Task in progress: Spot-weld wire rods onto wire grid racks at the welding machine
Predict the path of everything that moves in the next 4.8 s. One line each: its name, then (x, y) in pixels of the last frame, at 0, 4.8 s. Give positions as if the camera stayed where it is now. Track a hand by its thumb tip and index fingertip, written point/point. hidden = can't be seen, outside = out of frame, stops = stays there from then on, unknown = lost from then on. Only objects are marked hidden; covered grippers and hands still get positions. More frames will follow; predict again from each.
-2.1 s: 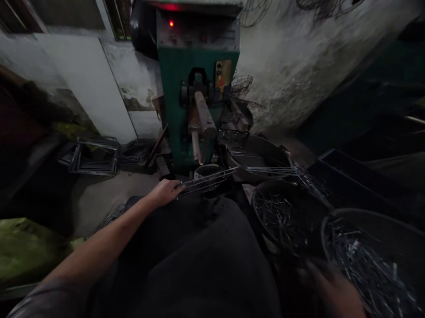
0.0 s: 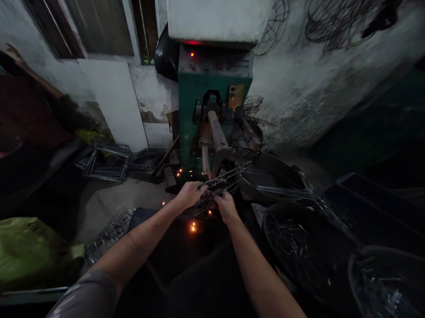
wire grid rack: (219, 184) (225, 261)
left hand: (207, 186)/(202, 195) (235, 309)/(235, 309)
right hand: (211, 193)/(215, 194) (318, 266)/(310, 256)

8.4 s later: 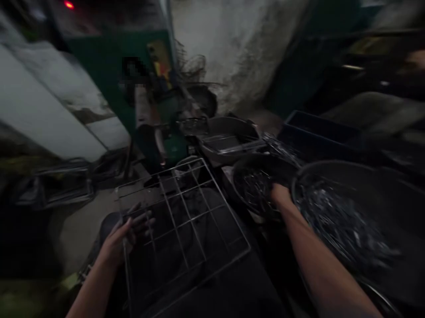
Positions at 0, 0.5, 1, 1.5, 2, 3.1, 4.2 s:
wire grid rack: (183, 231) (174, 231) (172, 229) (172, 226) (173, 226) (170, 225) (171, 217)
small bent wire loop: hidden hidden (174, 190) (172, 185) (169, 186) (169, 175) (167, 172)
left hand: (130, 219)/(136, 207) (129, 223)/(133, 206) (123, 227)/(130, 207) (121, 229)/(129, 207) (118, 234)/(126, 211) (113, 233)/(122, 214) (112, 221)/(124, 206)
right hand: (264, 187)/(265, 186) (176, 191)/(170, 195) (179, 173)/(185, 174) (179, 177)/(178, 177) (174, 180)/(179, 178) (170, 180)/(171, 182) (167, 174)/(169, 178)

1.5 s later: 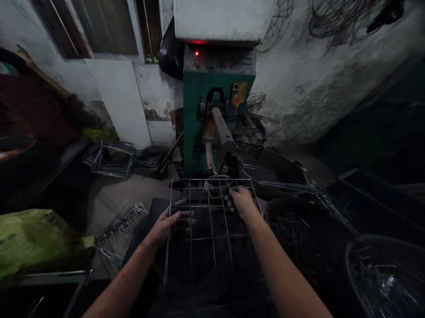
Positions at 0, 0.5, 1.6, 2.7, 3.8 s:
wire grid rack: (214, 231) (213, 232) (211, 229) (212, 222) (220, 225)
small bent wire loop: (220, 194) (216, 194) (220, 185) (217, 181) (227, 182)
left hand: (181, 213)/(182, 198) (178, 216)/(180, 200) (174, 213)/(176, 201) (174, 203)/(178, 195) (191, 193)/(197, 190)
right hand: (230, 190)/(229, 189) (224, 191)/(227, 191) (220, 189)/(219, 192) (218, 183)/(217, 187) (237, 186)/(234, 189)

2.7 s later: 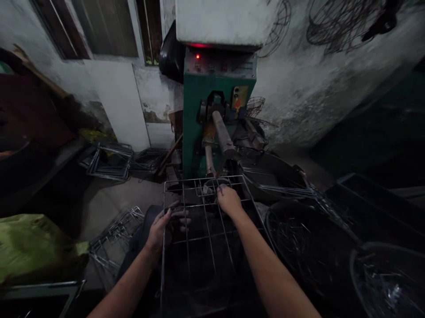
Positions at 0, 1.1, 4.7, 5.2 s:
wire grid rack: (212, 230) (221, 232) (220, 240) (227, 243)
small bent wire loop: (218, 185) (227, 186) (237, 193) (231, 195)
left hand: (173, 209)/(178, 200) (191, 198)/(197, 195) (186, 205)/(192, 199) (194, 209)/(195, 199)
right hand: (218, 188)/(217, 192) (238, 191)/(235, 193) outside (260, 194)/(256, 194)

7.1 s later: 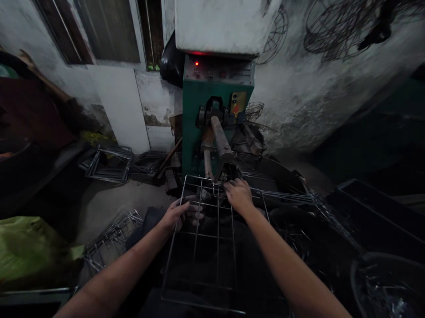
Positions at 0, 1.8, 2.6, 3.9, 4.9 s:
wire grid rack: (219, 237) (236, 233) (229, 235) (227, 230) (224, 233)
left hand: (190, 203)/(194, 197) (191, 202)/(197, 198) (189, 306)/(184, 298) unknown

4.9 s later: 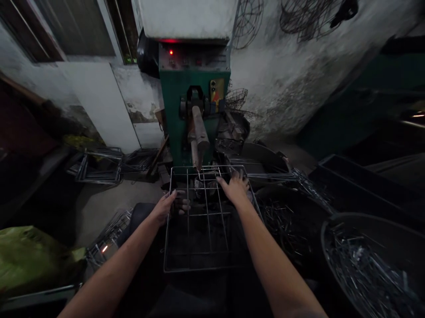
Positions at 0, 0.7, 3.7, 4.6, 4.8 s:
wire grid rack: (211, 214) (198, 218) (220, 218) (214, 217) (214, 217)
small bent wire loop: (209, 173) (194, 175) (220, 181) (214, 180) (214, 179)
bent wire rod: hidden hidden (317, 265) (217, 208) (216, 208)
left hand: (178, 191)/(183, 193) (166, 198)/(169, 199) (188, 192)/(193, 195) (184, 193)/(188, 196) (184, 193)/(188, 196)
right hand: (219, 177)/(234, 172) (205, 177)/(219, 171) outside/(326, 305) (224, 277)/(216, 233) (227, 274)/(215, 230)

